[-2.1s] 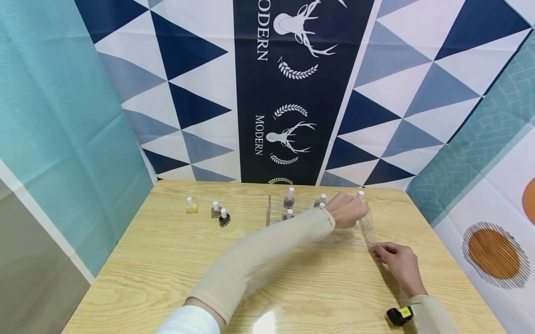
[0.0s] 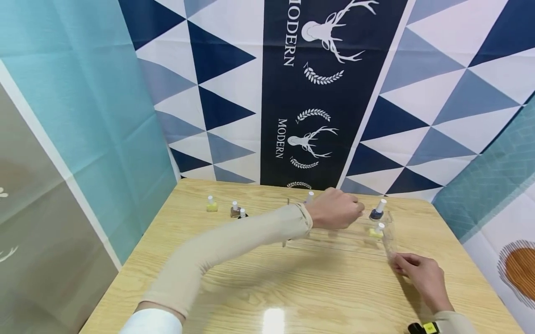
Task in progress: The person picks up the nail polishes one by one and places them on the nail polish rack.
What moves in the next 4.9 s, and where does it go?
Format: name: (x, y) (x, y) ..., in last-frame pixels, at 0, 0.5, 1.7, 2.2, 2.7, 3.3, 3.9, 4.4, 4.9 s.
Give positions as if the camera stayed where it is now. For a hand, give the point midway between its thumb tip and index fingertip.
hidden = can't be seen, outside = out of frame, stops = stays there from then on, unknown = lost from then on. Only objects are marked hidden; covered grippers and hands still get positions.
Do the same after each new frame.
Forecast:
left hand: (366, 213) (310, 192) (225, 188) (217, 194) (215, 197) (218, 199) (220, 198) (216, 199) (216, 200)

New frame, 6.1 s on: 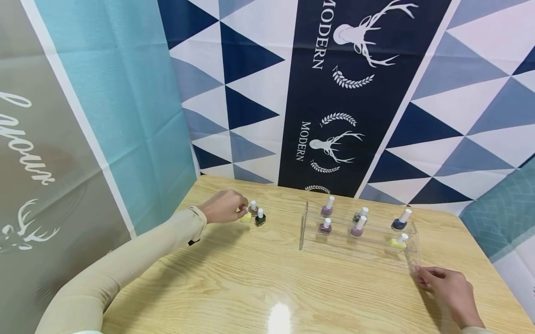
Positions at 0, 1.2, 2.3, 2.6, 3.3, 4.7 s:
yellow nail polish bottle: (246, 217) (271, 220) (294, 226) (300, 229) (311, 234) (342, 245)
left hand: (252, 212) (279, 216) (303, 221) (307, 224) (320, 228) (350, 238)

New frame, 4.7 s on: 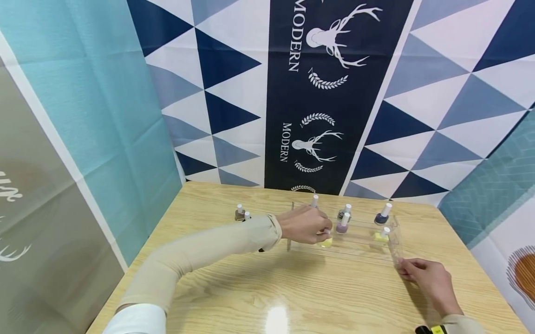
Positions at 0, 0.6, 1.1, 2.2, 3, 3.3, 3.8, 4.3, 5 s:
yellow nail polish bottle: (326, 241) (336, 242) (343, 244) (360, 241) (370, 242) (373, 244) (375, 248) (378, 250) (382, 254)
left hand: (334, 235) (344, 236) (351, 235) (369, 232) (381, 234) (383, 237) (387, 241) (390, 244) (387, 246)

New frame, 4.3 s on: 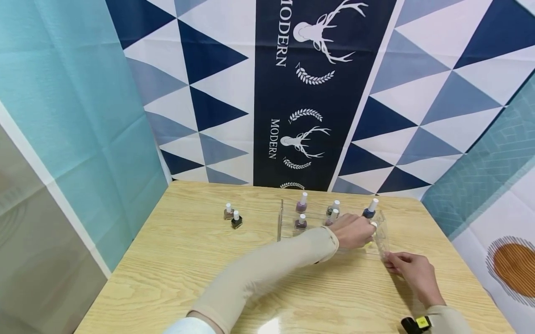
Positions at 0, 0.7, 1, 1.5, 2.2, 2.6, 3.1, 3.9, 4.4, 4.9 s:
left hand: (378, 238) (375, 240) (378, 240) (381, 241) (383, 234) (373, 225) (330, 202) (260, 203) (245, 208) (245, 215)

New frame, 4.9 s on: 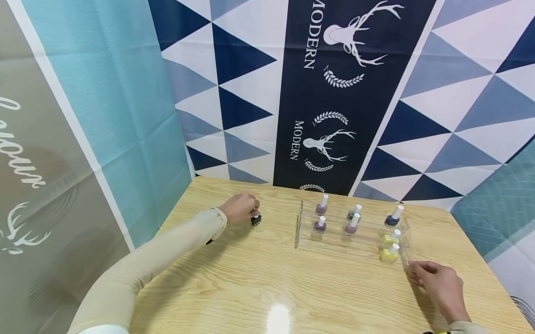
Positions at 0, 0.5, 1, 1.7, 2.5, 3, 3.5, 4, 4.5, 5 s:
black nail polish bottle: (256, 218) (256, 218) (253, 218) (253, 216) (254, 215) (257, 218) (262, 220) (267, 222) (269, 223) (273, 222)
left hand: (265, 214) (264, 215) (261, 214) (260, 210) (260, 209) (263, 212) (268, 215) (273, 218) (276, 218) (279, 217)

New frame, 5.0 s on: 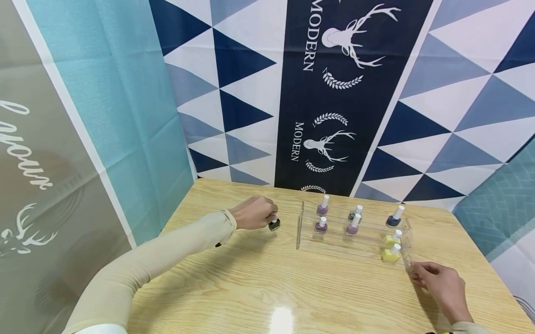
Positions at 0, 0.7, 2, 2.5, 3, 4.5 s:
black nail polish bottle: (274, 223) (280, 223) (294, 224) (299, 226) (307, 226) (324, 229)
left hand: (280, 218) (286, 218) (300, 217) (306, 219) (314, 220) (333, 223)

